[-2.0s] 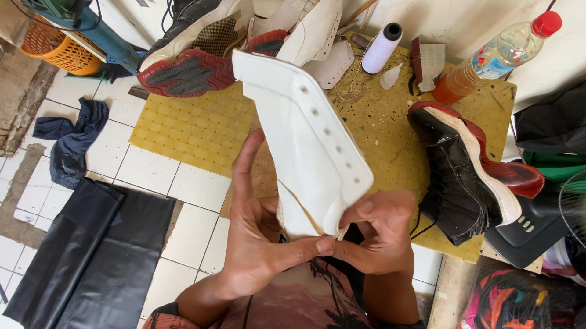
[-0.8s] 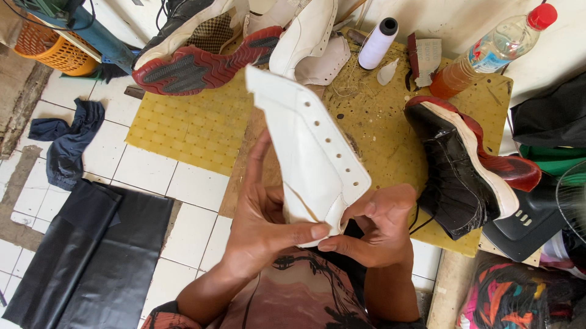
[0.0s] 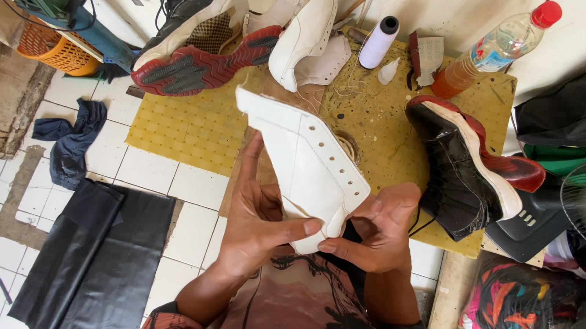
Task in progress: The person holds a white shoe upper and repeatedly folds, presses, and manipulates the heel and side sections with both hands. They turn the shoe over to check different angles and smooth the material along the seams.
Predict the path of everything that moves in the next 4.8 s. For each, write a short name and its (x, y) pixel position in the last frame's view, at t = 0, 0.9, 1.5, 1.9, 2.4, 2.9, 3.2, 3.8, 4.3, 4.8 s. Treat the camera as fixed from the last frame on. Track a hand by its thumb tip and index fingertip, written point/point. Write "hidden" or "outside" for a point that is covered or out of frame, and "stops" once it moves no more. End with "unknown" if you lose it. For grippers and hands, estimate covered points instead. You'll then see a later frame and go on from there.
white leather shoe upper: (307, 174) (309, 177) (294, 156) (290, 147) (291, 148) (280, 157) (285, 161) (309, 184) (314, 184) (328, 192)
left hand: (317, 226)/(262, 136) (315, 211)/(277, 144) (299, 201)/(258, 136) (317, 225)/(252, 141) (309, 209)/(273, 147) (261, 168)/(264, 136) (259, 177)/(270, 135) (308, 205)/(287, 168) (318, 208)/(280, 155) (314, 211)/(282, 171)
right hand: (323, 248)/(379, 213) (321, 224)/(363, 186) (337, 206)/(368, 184) (338, 212)/(381, 198) (321, 215)/(360, 188) (323, 229)/(347, 184) (326, 199)/(354, 177) (328, 188)/(361, 176) (330, 192)/(363, 163) (331, 196)/(366, 163)

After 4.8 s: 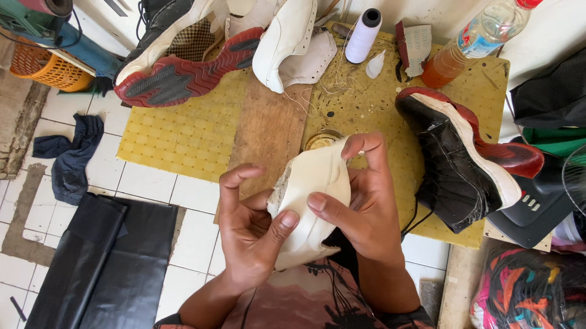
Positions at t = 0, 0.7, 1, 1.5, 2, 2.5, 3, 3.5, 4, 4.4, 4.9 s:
white leather shoe upper: (309, 196) (313, 196) (313, 206) (313, 208) (312, 207) (309, 208) (311, 208) (317, 212) (324, 210) (321, 208) (317, 204)
left hand: (296, 216)/(262, 177) (319, 220)/(292, 158) (320, 222)/(295, 162) (316, 232)/(300, 163) (314, 228)/(291, 159) (313, 226)/(292, 157) (315, 228)/(293, 154) (318, 241)/(299, 165) (316, 254)/(293, 177) (315, 247)/(291, 176) (318, 233)/(295, 167)
right hand: (311, 201)/(347, 163) (317, 193)/(348, 173) (322, 182)/(351, 173) (324, 180)/(353, 171) (322, 176)/(348, 165) (311, 198)/(342, 165) (314, 190)/(346, 157) (326, 182)/(355, 151) (338, 178)/(371, 144) (336, 174)/(365, 140) (333, 170)/(366, 138)

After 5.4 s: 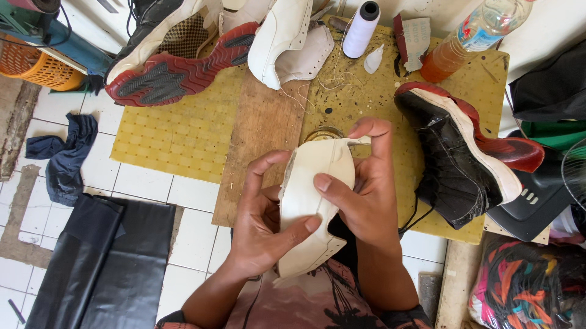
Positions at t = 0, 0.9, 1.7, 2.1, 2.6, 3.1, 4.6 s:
white leather shoe upper: (313, 201) (285, 191) (282, 192) (261, 177) (274, 174) (291, 179) (294, 181)
left hand: (320, 224)/(289, 161) (284, 193)/(241, 159) (274, 194)/(225, 163) (246, 186)/(199, 162) (284, 214)/(265, 193) (304, 225)/(285, 195) (311, 233)/(290, 201)
right hand: (317, 180)/(353, 144) (291, 224)/(326, 183) (293, 232)/(324, 195) (278, 251)/(279, 217) (294, 240)/(295, 195) (328, 202)/(341, 177) (338, 192)/(337, 175)

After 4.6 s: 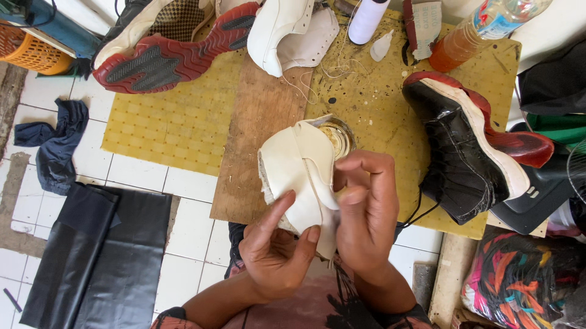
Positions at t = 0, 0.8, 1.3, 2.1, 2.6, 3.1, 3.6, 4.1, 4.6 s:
white leather shoe upper: (298, 178) (299, 179) (300, 180) (287, 174) (277, 173) (280, 174) (279, 175) stops
left hand: (313, 232)/(292, 198) (311, 232)/(289, 196) (312, 233)/(289, 195) (302, 230)/(273, 194) (300, 230)/(263, 207) (302, 231)/(265, 211) (300, 231)/(266, 210) (295, 231)/(263, 209) (291, 234)/(259, 215)
right hand: (347, 193)/(345, 173) (323, 208)/(345, 176) (325, 216)/(352, 179) (317, 233)/(312, 213) (315, 243)/(314, 219) (319, 241)/(318, 217) (325, 244)/(311, 218) (324, 237)/(315, 226) (318, 227)/(314, 220)

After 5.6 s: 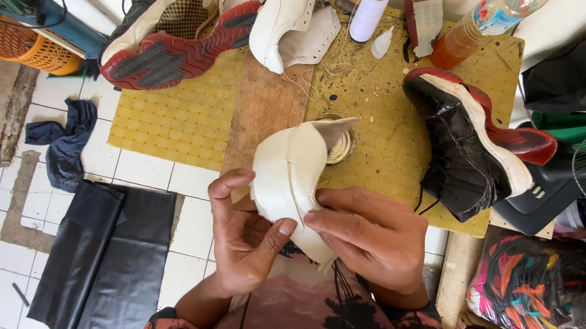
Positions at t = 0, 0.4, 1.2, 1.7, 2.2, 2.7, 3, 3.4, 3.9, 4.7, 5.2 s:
white leather shoe upper: (293, 183) (271, 180) (273, 181) (267, 194) (262, 190) (258, 188) (252, 186) (270, 178) (257, 180) (253, 183) (252, 182)
left hand: (291, 227)/(251, 186) (286, 233)/(228, 218) (292, 233)/(237, 229) (269, 219)/(194, 223) (266, 217)/(192, 237) (252, 212)/(210, 226) (235, 225)/(233, 231) (260, 212)/(251, 225) (281, 187)/(268, 196) (292, 187)/(265, 200) (309, 189)/(262, 202)
right hand: (316, 228)/(308, 221) (309, 229)/(303, 218) (315, 229)/(316, 219) (368, 226)/(359, 241) (302, 205)/(322, 180) (308, 210)/(316, 174) (362, 209)/(402, 192) (307, 198)/(385, 140) (281, 192)/(349, 119) (277, 196)/(330, 124) (279, 203)/(306, 151)

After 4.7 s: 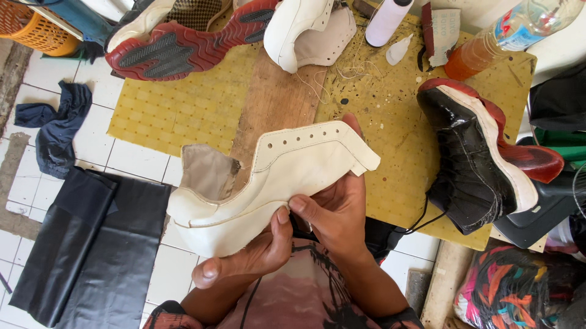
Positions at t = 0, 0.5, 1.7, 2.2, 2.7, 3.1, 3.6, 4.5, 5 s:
white leather shoe upper: (267, 185) (266, 184) (275, 185) (274, 184) (256, 179) (263, 183) (259, 191) (255, 199) (276, 195)
left hand: (306, 190)/(281, 204) (323, 194)/(278, 206) (316, 193)/(286, 203) (274, 179)/(278, 207) (242, 145)/(286, 197) (291, 201)/(287, 218) (298, 191)/(292, 205) (273, 226)/(292, 239) (270, 231)/(294, 223)
right hand: (295, 201)/(350, 128) (294, 208)/(323, 155) (303, 208)/(329, 161) (302, 211)/(320, 162) (302, 206)/(311, 196) (306, 205)/(309, 200) (311, 206)/(309, 210) (327, 288)/(330, 297) (315, 251)/(295, 193)

